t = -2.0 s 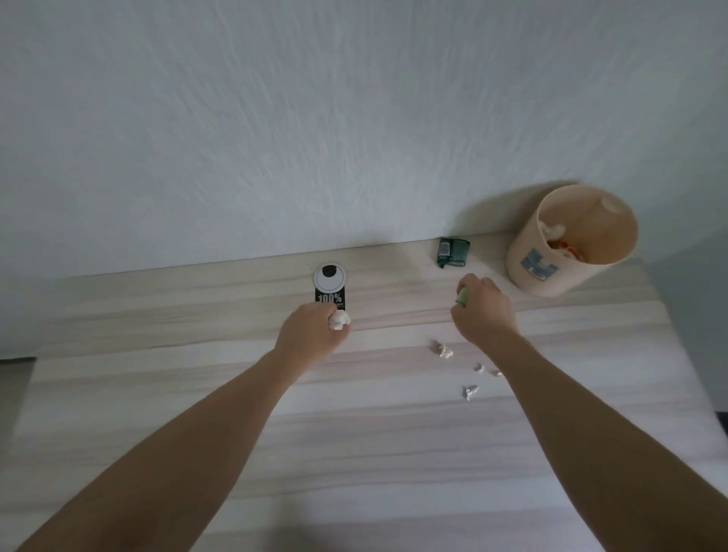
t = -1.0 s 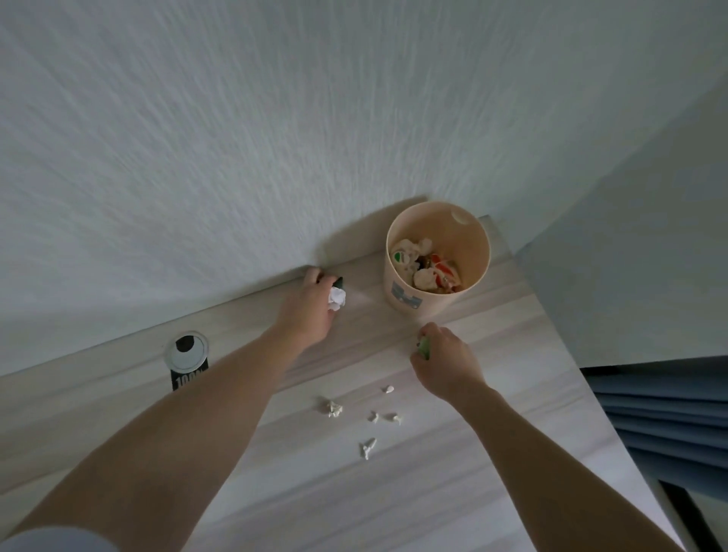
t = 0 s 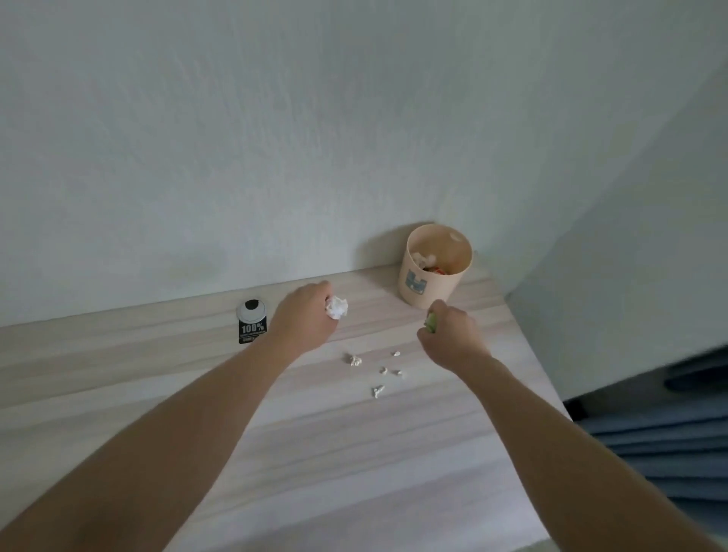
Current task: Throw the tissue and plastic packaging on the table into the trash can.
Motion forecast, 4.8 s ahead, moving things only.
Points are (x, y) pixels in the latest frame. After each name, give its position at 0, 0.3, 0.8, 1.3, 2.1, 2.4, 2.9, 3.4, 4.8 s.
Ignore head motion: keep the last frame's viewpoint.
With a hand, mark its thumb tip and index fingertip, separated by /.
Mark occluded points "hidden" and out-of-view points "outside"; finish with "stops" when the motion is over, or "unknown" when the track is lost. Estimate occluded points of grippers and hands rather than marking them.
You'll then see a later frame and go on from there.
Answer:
crumpled white tissue: (337, 307) (340, 316) (423, 280) (482, 226) (461, 224) (456, 238) (448, 262) stops
crumpled light green plastic wrapper: (431, 322) (458, 325) (511, 276) (539, 237) (535, 231) (538, 234) (533, 228) (517, 258) (505, 260)
dark green plastic packet: hidden hidden hidden hidden (431, 224) (426, 237) (419, 259) stops
white printed wrapper: hidden hidden hidden hidden hidden (414, 276) (426, 296) (426, 296) (421, 250)
left hand: (331, 308)/(321, 308) (340, 319)/(326, 322) (415, 285)/(408, 290) (470, 232)/(477, 232) (455, 235)/(457, 214) (472, 243)/(455, 202) (450, 221)/(429, 187) (425, 288)/(399, 253) (414, 250)/(414, 257)
right hand: (427, 326)/(432, 320) (458, 336)/(464, 330) (528, 280)/(529, 272) (558, 234)/(562, 229) (550, 225)/(554, 221) (551, 229)/(555, 226) (548, 226)/(551, 222) (528, 255)/(531, 250) (516, 255)/(518, 250)

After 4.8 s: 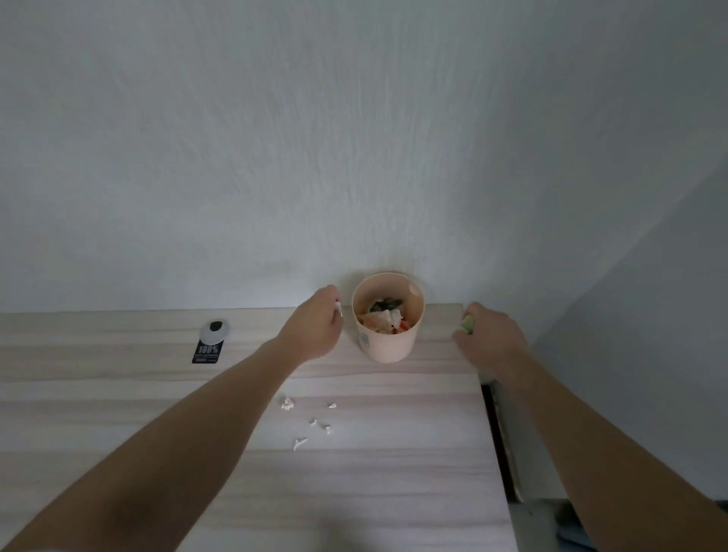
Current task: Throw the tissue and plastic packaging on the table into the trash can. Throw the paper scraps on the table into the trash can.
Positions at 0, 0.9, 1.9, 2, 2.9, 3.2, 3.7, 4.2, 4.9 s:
crumpled light green plastic wrapper: (466, 326) (486, 316) hidden hidden (404, 319) stops
white printed wrapper: (339, 307) (390, 322) hidden hidden hidden hidden hidden hidden hidden
left hand: (337, 305)/(335, 313) (375, 285)/(364, 247) (261, 288)/(246, 256) (261, 289)/(246, 256) (252, 384)/(238, 349) (259, 413)/(251, 377) (283, 419)/(293, 399) (287, 444)/(288, 428) (298, 436)/(302, 438)
right hand: (459, 327)/(467, 320) (479, 324)/(487, 319) (372, 300)/(386, 256) (374, 293)/(388, 250) (348, 370)/(357, 329) (335, 405)/(345, 366) (325, 429)/(331, 393) (316, 435)/(310, 416) (320, 424)/(317, 430)

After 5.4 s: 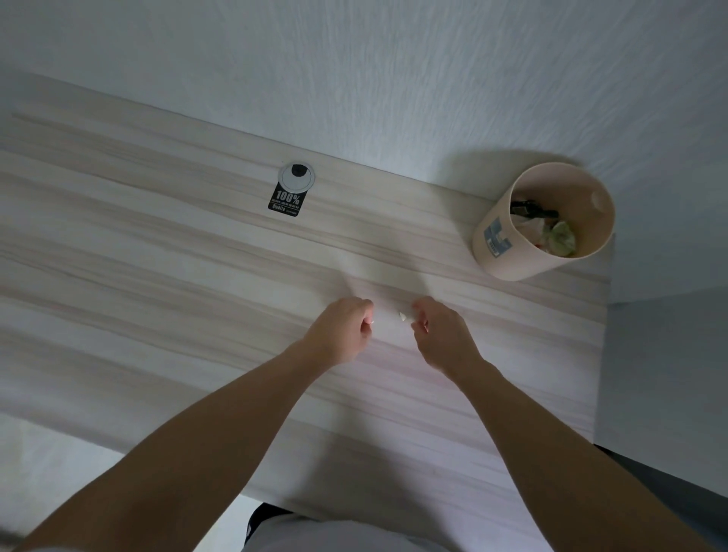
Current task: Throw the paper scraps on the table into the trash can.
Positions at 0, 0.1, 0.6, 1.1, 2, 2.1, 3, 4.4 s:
left hand: (357, 323)/(362, 327) (353, 321)/(363, 322) (331, 319)/(339, 322) (382, 301)/(391, 310) (625, 211)/(618, 230) (636, 207)/(630, 221) (620, 189)/(627, 142) (431, 147)/(427, 103)
right hand: (418, 320)/(413, 312) (413, 318)/(407, 310) (420, 324)/(408, 328) (479, 315)/(464, 317) outside outside outside (619, 206)/(604, 169)

